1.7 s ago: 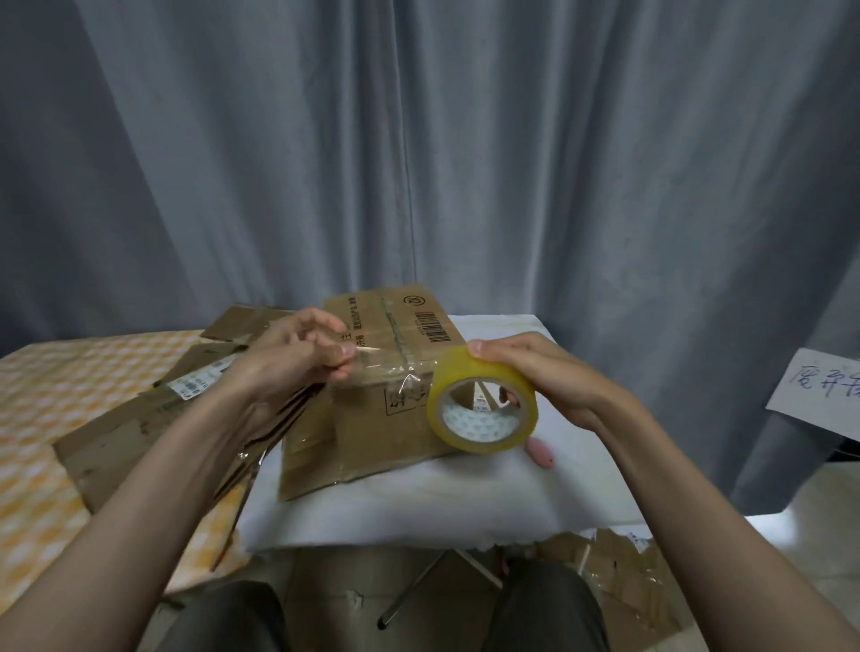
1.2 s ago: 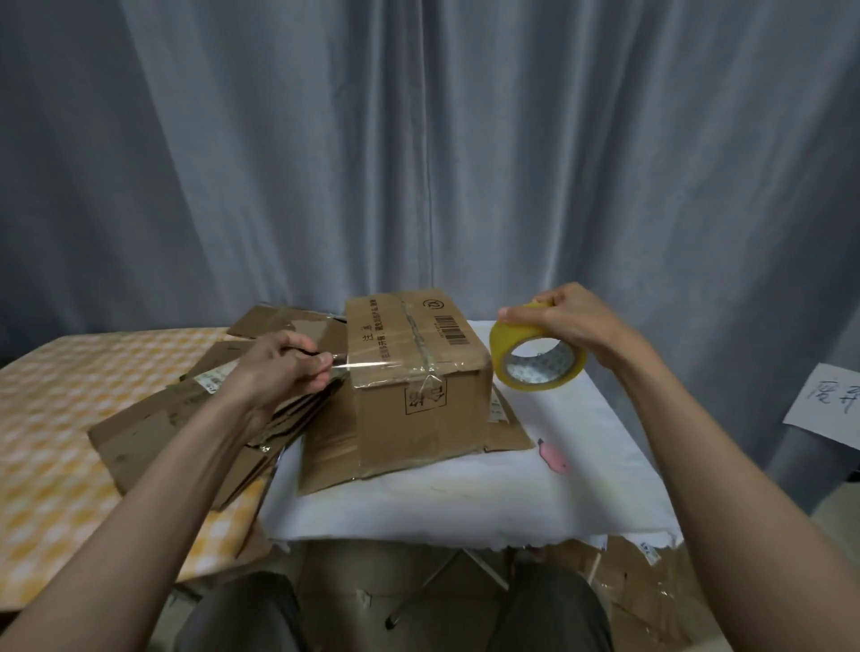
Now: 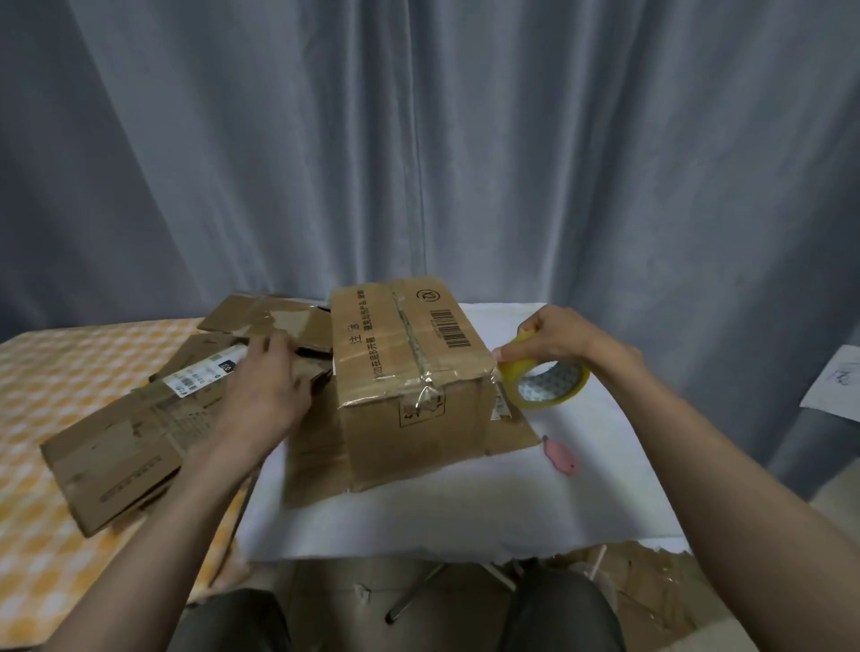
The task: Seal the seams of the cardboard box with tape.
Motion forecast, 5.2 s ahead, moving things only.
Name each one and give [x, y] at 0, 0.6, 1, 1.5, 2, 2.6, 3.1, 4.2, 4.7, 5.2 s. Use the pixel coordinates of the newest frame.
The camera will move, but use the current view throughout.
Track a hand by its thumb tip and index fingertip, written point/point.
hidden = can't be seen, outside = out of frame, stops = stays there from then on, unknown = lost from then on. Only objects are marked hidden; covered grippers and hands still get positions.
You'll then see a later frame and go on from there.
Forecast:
yellowish roll of packing tape: [544, 372] [545, 376] [536, 389] [545, 392] [546, 391] [535, 388] [546, 388] [560, 379] [568, 380] [587, 375]
small pink box cutter: [559, 456] [559, 456] [559, 456] [555, 448] [577, 408] [519, 398] [580, 457] stops
left hand: [304, 375]/[294, 349] [490, 344]/[486, 318] [495, 346]/[498, 329] [531, 381]/[524, 374] [532, 377]/[525, 375] [520, 375]/[522, 376] [532, 375]/[521, 375] [513, 368]/[498, 348] [518, 343]/[515, 350] [548, 336]/[542, 335]
right hand: [489, 355]/[526, 354] [495, 339]/[521, 370] [515, 347]/[505, 364] [557, 446]/[569, 451] [567, 399]/[570, 398] [515, 389]/[513, 386] [573, 426]/[564, 410] [513, 372]/[507, 377] [549, 351]/[537, 352] [558, 349]/[570, 309]

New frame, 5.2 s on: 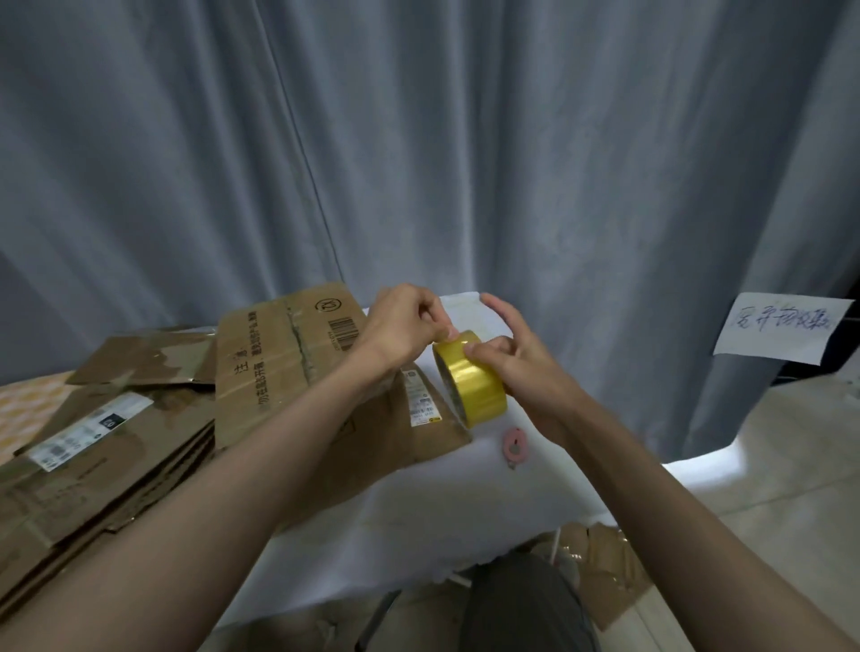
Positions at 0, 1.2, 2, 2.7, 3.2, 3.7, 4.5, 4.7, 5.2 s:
yellowish roll of packing tape: [469, 379] [471, 379] [456, 423] stops
left hand: [455, 334]/[448, 333] [401, 340]/[396, 327] [270, 369]/[284, 349] [293, 431]/[288, 374] [302, 425]/[308, 386] [353, 398]/[352, 344] [293, 431]/[306, 371] [288, 420]/[296, 371] [218, 354]/[210, 362]
right hand: [465, 345]/[472, 301] [483, 384]/[466, 365] [378, 359]/[396, 366] [391, 380]/[380, 364] [402, 392]/[387, 371] [384, 412]/[385, 374] [390, 401]/[396, 380] [394, 390]/[396, 378] [364, 330]/[371, 340]

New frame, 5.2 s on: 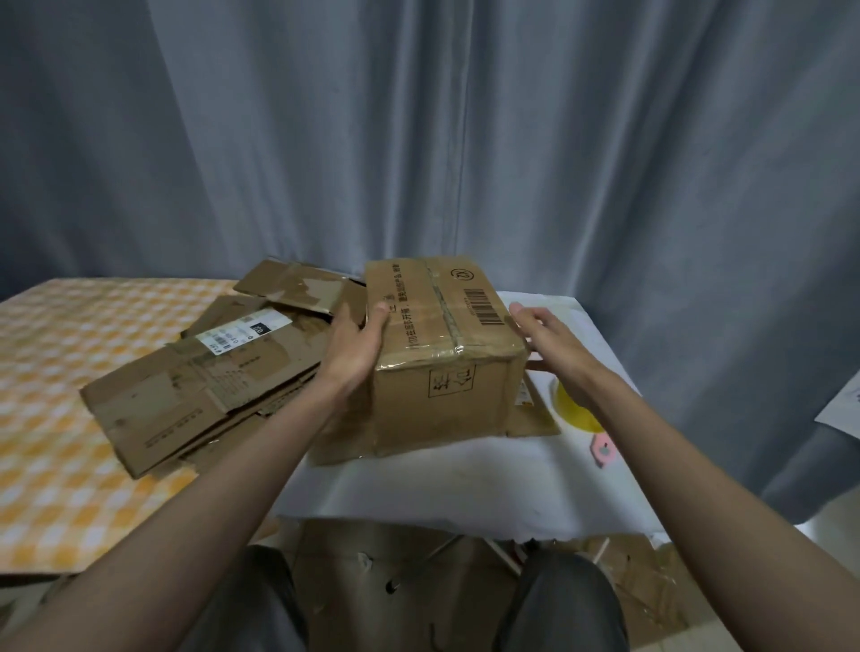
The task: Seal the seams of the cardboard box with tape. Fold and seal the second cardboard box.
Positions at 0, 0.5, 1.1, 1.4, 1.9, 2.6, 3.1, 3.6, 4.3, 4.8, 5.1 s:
larger cardboard box: [441, 354] [483, 331] [510, 222] [488, 334] [470, 358] [465, 360] [459, 365] [462, 362] [544, 274] [574, 294] [572, 291]
left hand: [391, 292]/[365, 298] [455, 281]/[437, 282] [393, 219]/[412, 266] [406, 261]/[433, 265] [413, 322]/[368, 263] [425, 330]/[408, 251] [450, 357]/[457, 306] [456, 347]/[418, 303] [548, 246]/[518, 246] [580, 265]/[547, 244] [576, 259]/[551, 247]
right hand: [510, 302]/[505, 314] [552, 286]/[542, 282] [621, 267]/[605, 282] [580, 303]/[537, 314] [592, 295]/[567, 289] [539, 296]/[538, 282] [464, 356]/[480, 318] [500, 341]/[520, 323] [591, 238]/[593, 245] [614, 271]/[616, 266] [620, 258]/[611, 268]

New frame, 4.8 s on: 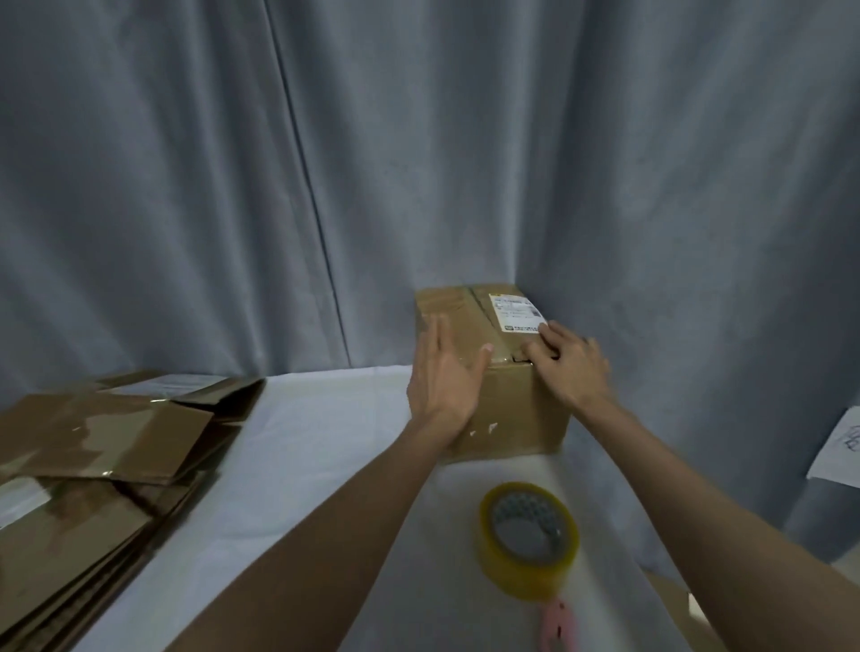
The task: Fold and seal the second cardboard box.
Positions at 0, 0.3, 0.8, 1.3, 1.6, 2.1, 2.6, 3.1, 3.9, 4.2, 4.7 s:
smaller cardboard box: [101, 434] [101, 434] [101, 434] [101, 434] [115, 436] [112, 353] [261, 499] [255, 605] [299, 541] [280, 546] [302, 567]
left hand: [486, 340]/[443, 314] [479, 332]/[449, 316] [291, 456]/[274, 436] outside [82, 496]/[100, 434] [41, 390]/[89, 341] [227, 571]/[234, 499] [201, 466]/[211, 523] [114, 511]/[144, 548] [106, 503]/[124, 545] [145, 591]/[176, 580]
right hand: [532, 340]/[536, 330] [536, 324]/[529, 335] [388, 393]/[386, 371] [167, 480]/[187, 475] [172, 466]/[194, 472] [216, 414]/[210, 419] [257, 414]/[205, 494] [199, 536]/[192, 588] [391, 440]/[389, 449] [395, 481]/[395, 489] [396, 495]/[393, 504]

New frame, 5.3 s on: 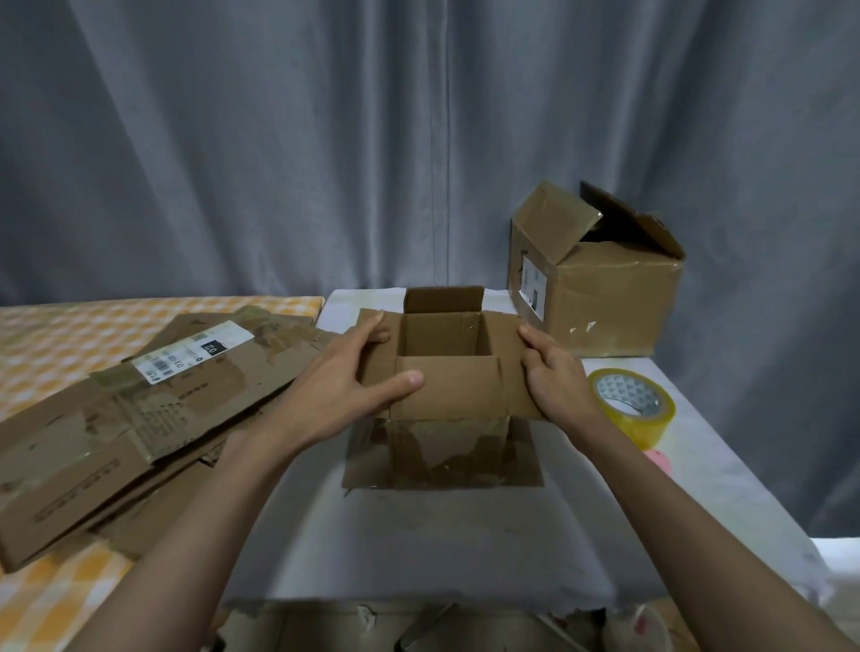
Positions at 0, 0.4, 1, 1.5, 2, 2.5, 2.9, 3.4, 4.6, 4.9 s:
smaller cardboard box: [447, 394] [453, 391] [449, 395] [448, 398] [448, 396] [451, 403] [452, 420] [461, 422] [453, 440] [458, 444]
yellowish roll of packing tape: [628, 409] [628, 409] [628, 409] [628, 409] [628, 409] [628, 409] [628, 409] [618, 409] [503, 312] [498, 313]
left hand: [421, 373]/[386, 308] [436, 390]/[409, 271] [446, 378]/[421, 317] [427, 308]/[421, 279] [460, 357]/[444, 307] [462, 349]/[427, 303] [462, 372]/[407, 314] [461, 386]/[433, 328] [453, 338]/[447, 286] [474, 342]/[472, 295]
right hand: [529, 345]/[522, 321] [531, 337]/[518, 304] [468, 327]/[457, 313] [460, 342]/[458, 319] [459, 348]/[468, 325] [473, 352]/[477, 327] [497, 349]/[478, 340] [604, 421]/[610, 408] [510, 359]/[500, 334] [504, 355]/[494, 329]

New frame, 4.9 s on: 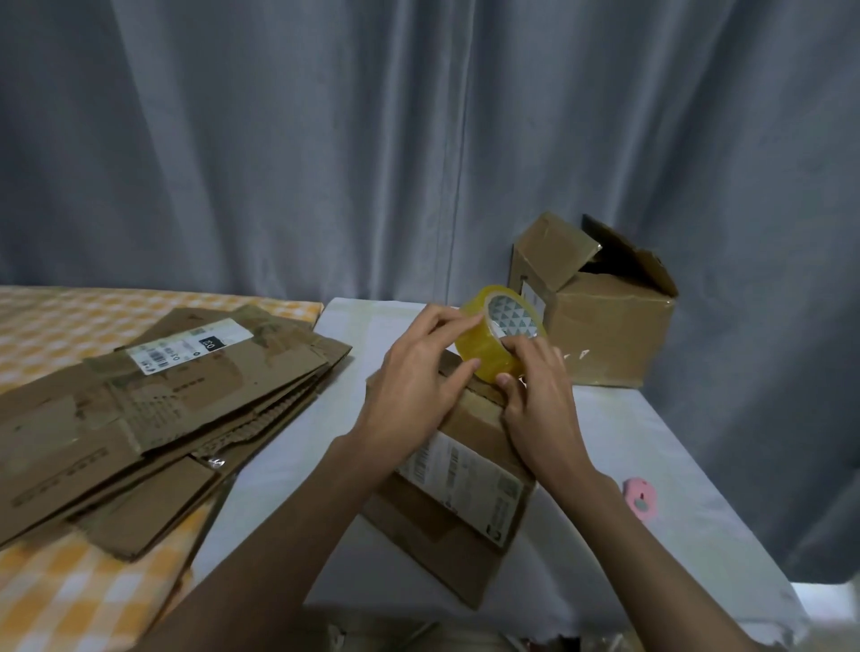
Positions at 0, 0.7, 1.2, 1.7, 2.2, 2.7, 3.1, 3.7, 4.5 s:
yellowish roll of packing tape: [500, 332] [494, 336] [492, 337] [488, 336] [488, 337] [486, 339] [489, 338] [484, 343] [466, 354]
left hand: [476, 358]/[477, 312] [472, 347]/[469, 332] [461, 334]/[455, 344] [461, 339]/[451, 346] [449, 344]/[454, 346] [444, 339]/[444, 347] [432, 335]/[432, 355] [449, 350]/[456, 337] [415, 348]/[422, 352]
right hand: [503, 373]/[494, 347] [486, 361]/[482, 340] [480, 369]/[478, 346] [477, 371]/[474, 349] [477, 374]/[470, 350] [480, 376]/[471, 352] [479, 378]/[468, 357] [492, 375]/[479, 346] [480, 376]/[462, 339]

